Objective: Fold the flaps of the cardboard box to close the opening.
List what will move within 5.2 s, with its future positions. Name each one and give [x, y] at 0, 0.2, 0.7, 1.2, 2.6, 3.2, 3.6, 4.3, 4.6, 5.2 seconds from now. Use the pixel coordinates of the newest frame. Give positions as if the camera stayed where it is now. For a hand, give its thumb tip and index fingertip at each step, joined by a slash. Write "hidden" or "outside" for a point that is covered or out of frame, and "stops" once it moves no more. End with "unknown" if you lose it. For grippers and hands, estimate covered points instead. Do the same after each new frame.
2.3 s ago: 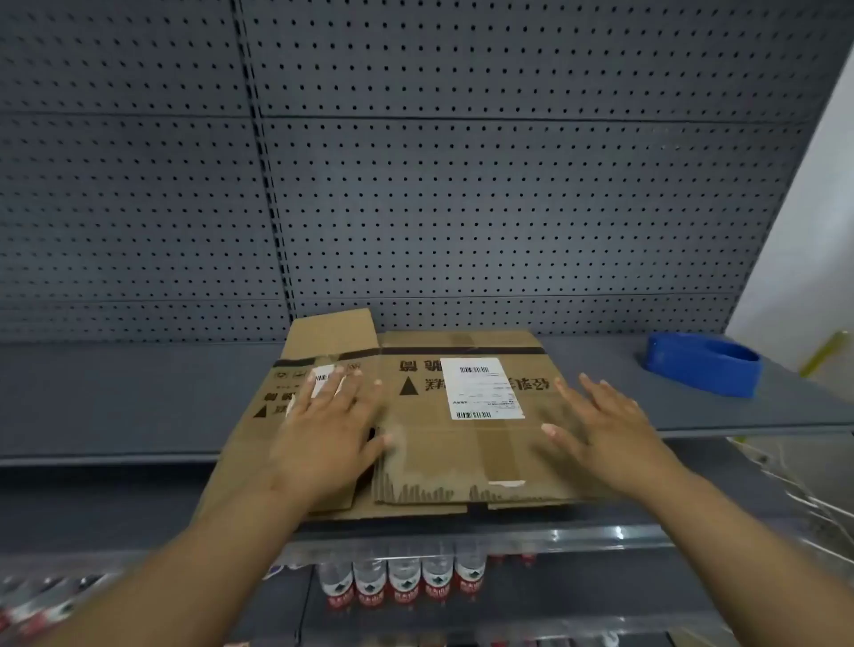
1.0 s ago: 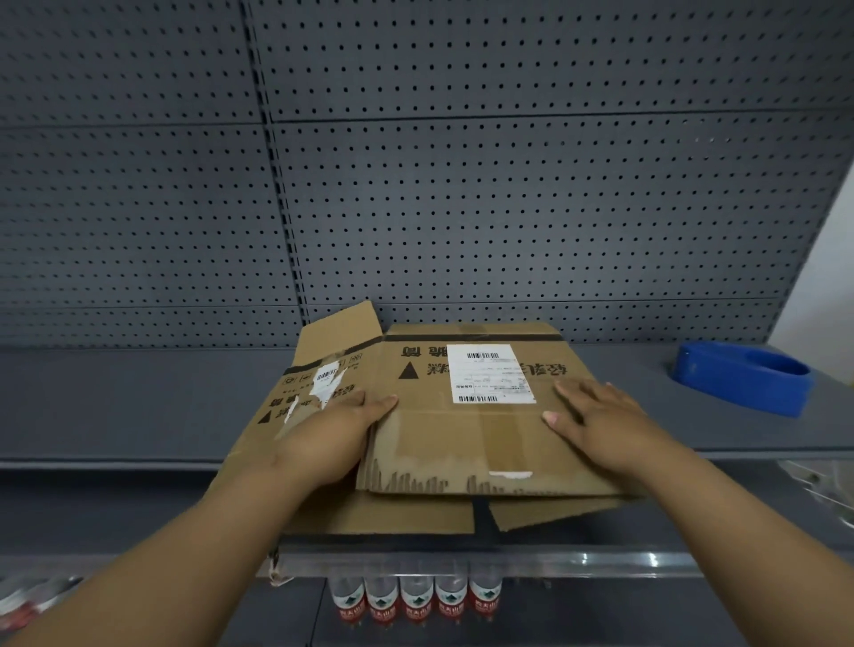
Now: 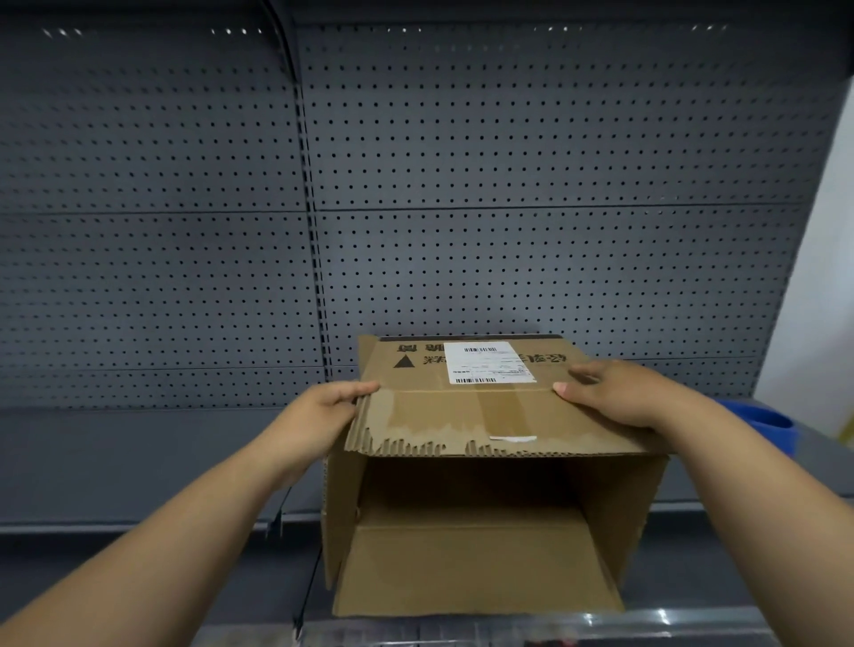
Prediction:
brown cardboard box: [487, 460] [492, 460] [488, 458] [488, 460] [499, 446] [482, 441] [472, 437] [476, 440] [467, 444] [465, 438]
left hand: [350, 402]/[382, 380] [361, 392]/[385, 379] [367, 394]/[370, 373] [371, 392]/[379, 371] [376, 370]/[377, 327] [391, 401]/[352, 329] [379, 391]/[331, 327] [378, 402]/[368, 348] [366, 505]/[381, 386] [368, 446]/[381, 382]
right hand: [549, 380]/[562, 361] [557, 380]/[569, 363] [547, 380]/[552, 358] [619, 457]/[589, 382] [635, 422]/[606, 342] [562, 406]/[588, 335] [556, 411]/[582, 339] [568, 438]/[584, 354] [572, 491]/[574, 369] [557, 453]/[567, 375]

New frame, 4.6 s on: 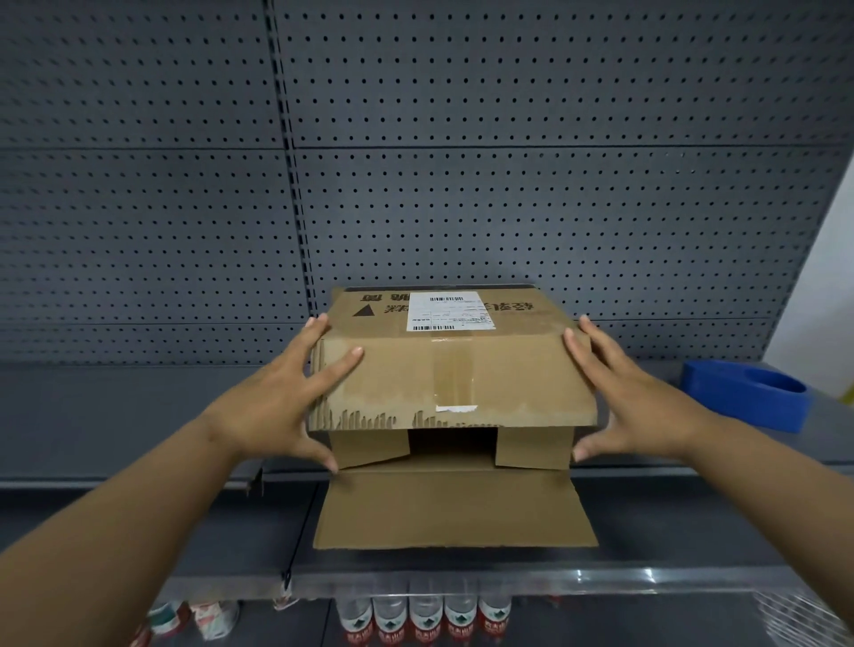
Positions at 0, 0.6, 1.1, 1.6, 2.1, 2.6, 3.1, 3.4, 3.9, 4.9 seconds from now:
brown cardboard box: [454, 404] [453, 399] [455, 399] [453, 382] [451, 382] [451, 381] [446, 381] [445, 382] [454, 381] [505, 384]
left hand: [343, 467]/[360, 341] [350, 406]/[363, 337] [353, 404]/[368, 338] [352, 407]/[365, 337] [368, 405]/[354, 322] [454, 434]/[446, 328] [471, 425]/[470, 327] [489, 421]/[475, 320] [514, 427]/[504, 316] [580, 408]/[582, 312]
right hand: [567, 456]/[575, 325] [552, 415]/[567, 333] [524, 576]/[497, 452] [517, 462]/[523, 341] [511, 442]/[506, 323] [513, 446]/[515, 326] [518, 446]/[518, 330] [517, 450]/[521, 333] [534, 433]/[533, 331] [596, 400]/[588, 315]

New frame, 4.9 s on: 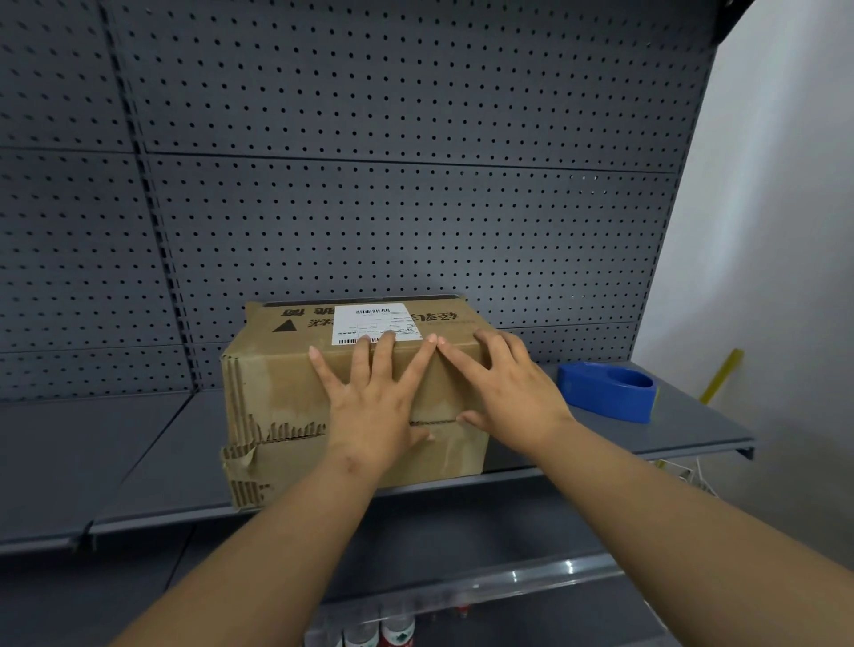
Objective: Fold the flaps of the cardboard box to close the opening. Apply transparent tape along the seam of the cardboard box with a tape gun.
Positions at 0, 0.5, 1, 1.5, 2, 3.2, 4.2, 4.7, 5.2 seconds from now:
brown cardboard box: [363, 400] [372, 398] [386, 392] [397, 387] [393, 390] [390, 396] [381, 387] stops
blue tape gun: [607, 391] [607, 391] [607, 391] [604, 384] [585, 353] [394, 399] [385, 434] stops
left hand: [442, 419]/[429, 324] [464, 422]/[447, 323] [443, 444]/[432, 336] [439, 446]/[426, 339] [441, 446]/[430, 339] [296, 492]/[298, 404] [273, 409]/[286, 383] [303, 420]/[310, 413] [287, 414]/[282, 374]
right hand: [457, 410]/[442, 326] [514, 356]/[523, 314] [583, 380]/[598, 345] [601, 394]/[602, 359] [587, 361]/[586, 331] [397, 403]/[379, 337] [374, 435]/[358, 377] [374, 433]/[358, 375] [376, 427]/[359, 367]

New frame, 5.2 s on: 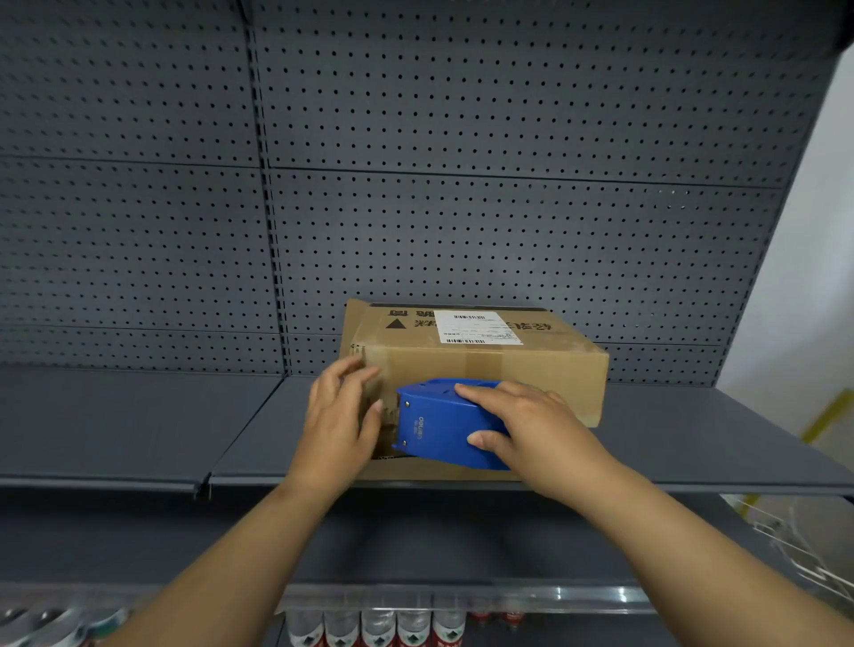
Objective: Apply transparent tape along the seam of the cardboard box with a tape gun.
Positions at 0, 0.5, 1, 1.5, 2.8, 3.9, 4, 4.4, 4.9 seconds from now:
brown cardboard box: [471, 383] [469, 391] [459, 389] [436, 387] [426, 385] stops
blue tape gun: [467, 423] [470, 419] [458, 429] [418, 436] [415, 435] [386, 430] [390, 430] [393, 428] [387, 422]
left hand: [378, 399]/[376, 363] [355, 476]/[369, 344] [348, 453]/[378, 353] [335, 435]/[347, 352] [350, 422]/[352, 423] [319, 403]/[321, 408] [322, 405]/[324, 407] [328, 405]/[328, 404] [328, 398]/[330, 401]
right hand: [461, 417]/[448, 362] [472, 417]/[454, 363] [459, 426]/[441, 371] [419, 438]/[398, 384] [414, 436]/[398, 383] [379, 423]/[371, 372] [381, 423]/[376, 372] [383, 423]/[380, 372] [375, 419]/[375, 370]

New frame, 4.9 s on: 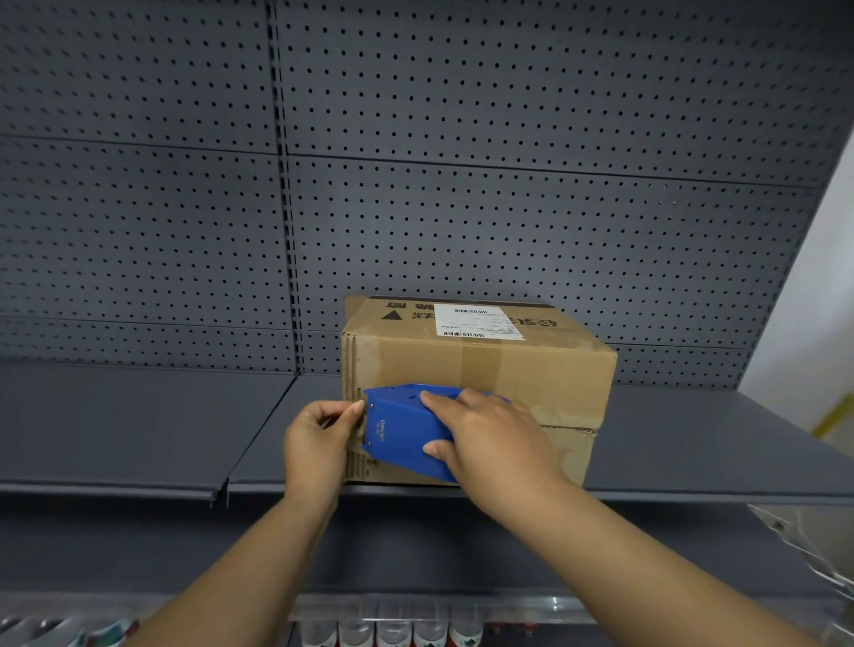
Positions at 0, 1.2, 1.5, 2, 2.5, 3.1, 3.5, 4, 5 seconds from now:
blue tape gun: [431, 431] [434, 436] [436, 435] [439, 434] [439, 435] [445, 438] [451, 439] [469, 441] [564, 436]
left hand: [358, 402]/[360, 405] [353, 401]/[358, 384] [354, 402]/[360, 382] [354, 404]/[357, 386] [353, 405]/[359, 385] [354, 406]/[356, 385] [358, 405]/[362, 385] stops
right hand: [420, 427]/[416, 373] [431, 445]/[457, 414] [459, 496]/[427, 378] [494, 487]/[443, 400] [488, 490]/[446, 419] [499, 487]/[453, 424] [480, 506]/[453, 428] [516, 491]/[470, 429] [622, 486]/[572, 431]

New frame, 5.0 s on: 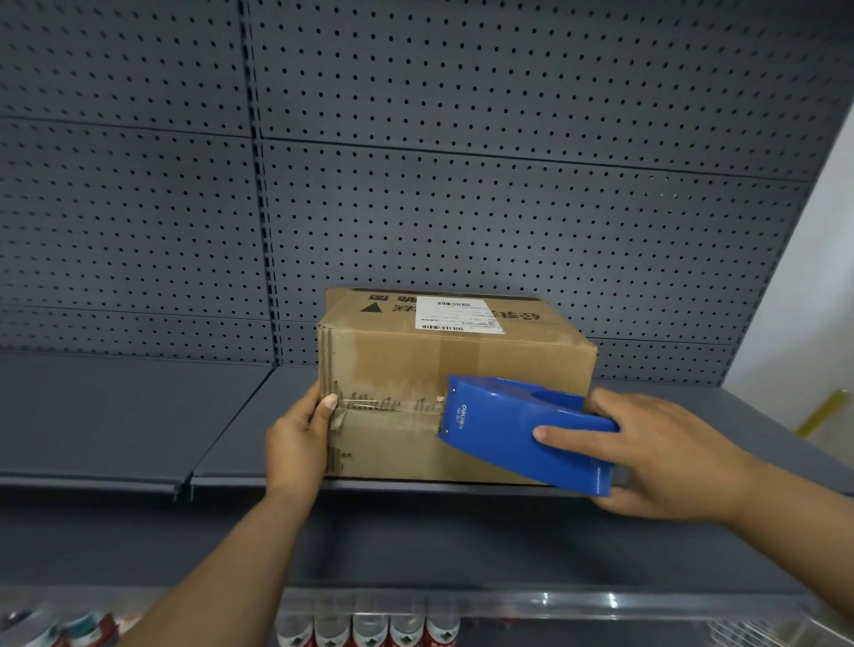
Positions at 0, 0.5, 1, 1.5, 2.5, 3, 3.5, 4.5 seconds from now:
blue tape gun: [528, 432] [518, 428] [518, 419] [522, 419] [643, 435] [640, 431] [643, 437] [632, 438]
left hand: [328, 393]/[329, 370] [322, 413]/[348, 339] [397, 414]/[417, 369] [442, 373]/[450, 332] [445, 385]/[451, 339] [449, 380]/[459, 339] [554, 389]/[573, 345] [554, 390]/[573, 345]
right hand: [586, 484]/[536, 427] [567, 481]/[523, 430] [570, 467]/[524, 423] [570, 466]/[527, 420] [696, 494]/[649, 424] [695, 486]/[651, 430] [687, 482]/[651, 441] [673, 492]/[633, 427]

